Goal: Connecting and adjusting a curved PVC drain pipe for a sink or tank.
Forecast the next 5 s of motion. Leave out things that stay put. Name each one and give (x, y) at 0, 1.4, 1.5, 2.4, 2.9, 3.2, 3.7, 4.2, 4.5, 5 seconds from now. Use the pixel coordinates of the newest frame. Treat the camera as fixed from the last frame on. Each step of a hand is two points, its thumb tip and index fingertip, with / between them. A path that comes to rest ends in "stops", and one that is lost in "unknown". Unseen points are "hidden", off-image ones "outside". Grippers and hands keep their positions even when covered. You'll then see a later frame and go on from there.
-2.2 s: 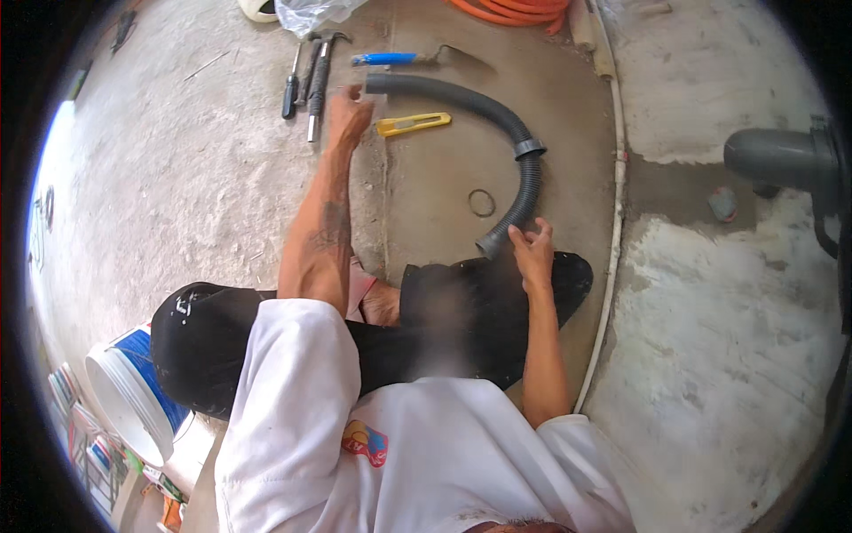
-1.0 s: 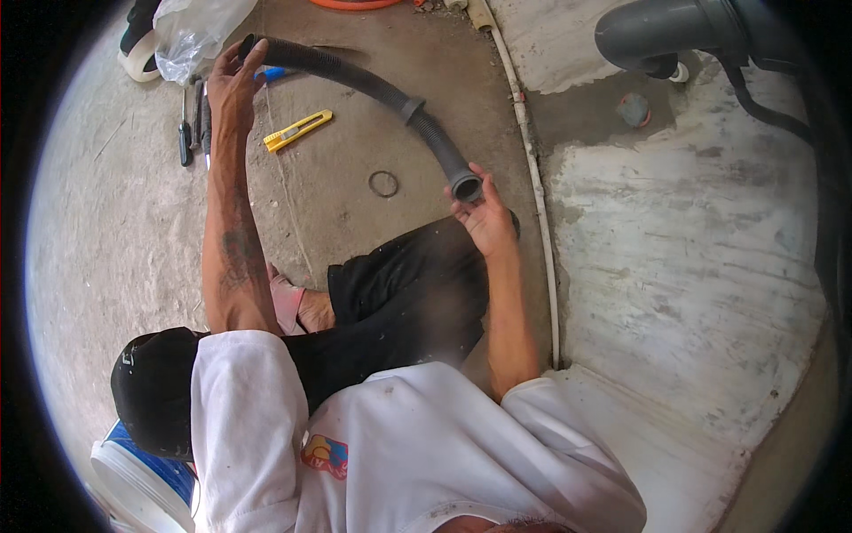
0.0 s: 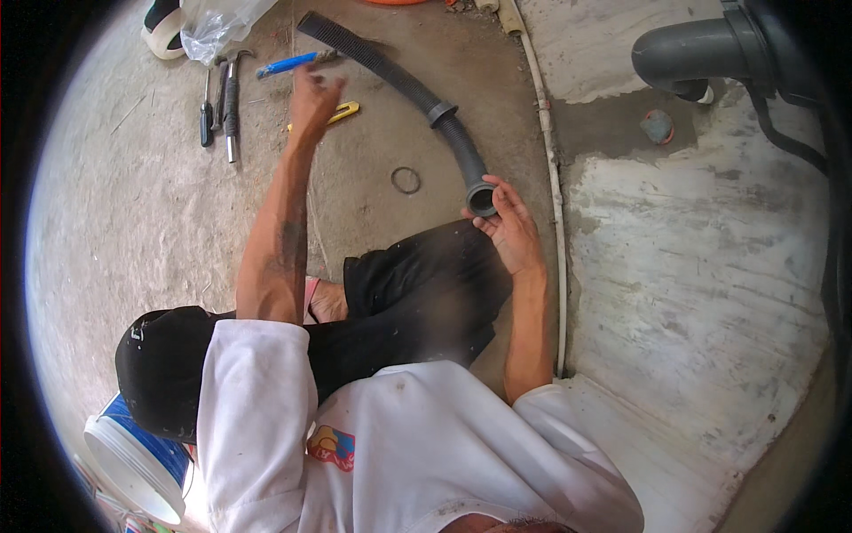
black rubber sealing ring: (406, 180) (425, 156) (445, 137) (494, 147) stops
left hand: (342, 77)/(315, 61) (414, 153)/(416, 139) (434, 128)/(433, 121) (482, 137)/(481, 131) (484, 135)/(484, 129) (485, 131)/(486, 127) (489, 131)/(488, 128) (490, 131)/(486, 128) (488, 128)/(486, 125) (486, 123)/(485, 119)
right hand: (502, 186)/(485, 178) (485, 185)/(492, 159) (497, 178)/(499, 154) (503, 157)/(509, 137) (501, 160)/(516, 130) (510, 156)/(510, 134) (517, 154)/(510, 139) (520, 152)/(514, 143) (522, 151)/(518, 150) (521, 148)/(520, 149)

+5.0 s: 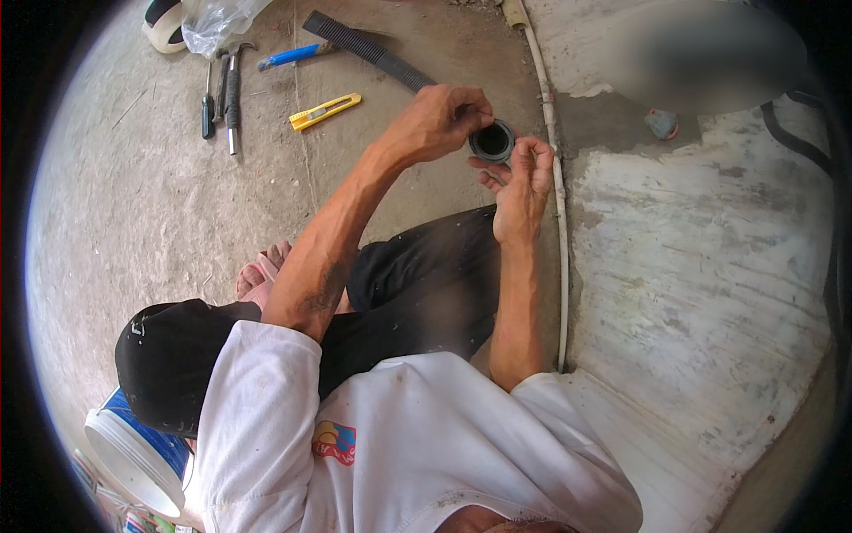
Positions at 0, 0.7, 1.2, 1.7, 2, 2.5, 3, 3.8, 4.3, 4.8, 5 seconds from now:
grey corrugated drain hose: (415, 79) (421, 85) (423, 85) (425, 85) (424, 85) (427, 86) (423, 81) (415, 78) (416, 80) (403, 88) (399, 96)
black rubber sealing ring: (493, 140) (494, 145) (493, 146) (490, 149) (490, 148) (491, 152) (484, 158) (480, 159) (493, 139) (514, 121) (519, 114)
left hand: (484, 115)/(483, 112) (488, 125)/(491, 118) (491, 124)/(490, 119) (489, 125)/(484, 123) (490, 128)/(488, 124) (491, 130)/(489, 127) (489, 140)/(485, 137) (476, 139)/(478, 134) (475, 128)/(483, 120) (494, 136)/(503, 98) (498, 127)/(503, 93)
right hand: (520, 141)/(519, 142) (512, 142)/(513, 136) (516, 141)/(513, 137) (516, 141)/(510, 140) (513, 142)/(510, 139) (508, 148)/(505, 140) (504, 151)/(501, 142) (506, 156)/(497, 144) (519, 145)/(509, 128) (520, 141)/(536, 114) (516, 138)/(540, 108)

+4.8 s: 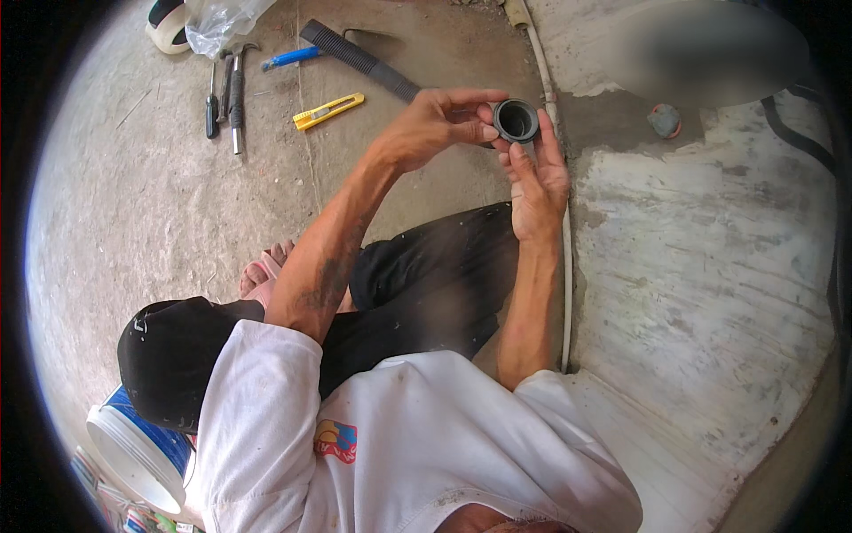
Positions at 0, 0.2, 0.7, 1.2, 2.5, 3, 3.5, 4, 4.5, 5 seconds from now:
grey corrugated drain hose: (403, 88) (400, 95) (428, 156) (404, 165) (417, 143) (469, 134) (488, 131) (489, 131) (484, 126) (428, 145)
black rubber sealing ring: (515, 120) (520, 113) (508, 86) (503, 66) (450, 71) (429, 100) (466, 109) (475, 114) (481, 115) (505, 96)
left hand: (495, 134)/(504, 97) (499, 126)/(504, 92) (472, 76)/(490, 66) (465, 58)/(480, 52) (414, 89)/(460, 48) (395, 141)/(447, 69) (437, 146)/(483, 78) (460, 94)/(476, 79) (471, 87)/(486, 78) (478, 112)/(489, 89)
right hand: (521, 140)/(537, 112) (517, 136)/(541, 107) (496, 114)/(532, 81) (494, 93)/(533, 72) (432, 111)/(496, 76) (419, 133)/(472, 98) (450, 132)/(500, 93) (461, 135)/(502, 100) (464, 134)/(505, 97) (477, 120)/(534, 95)

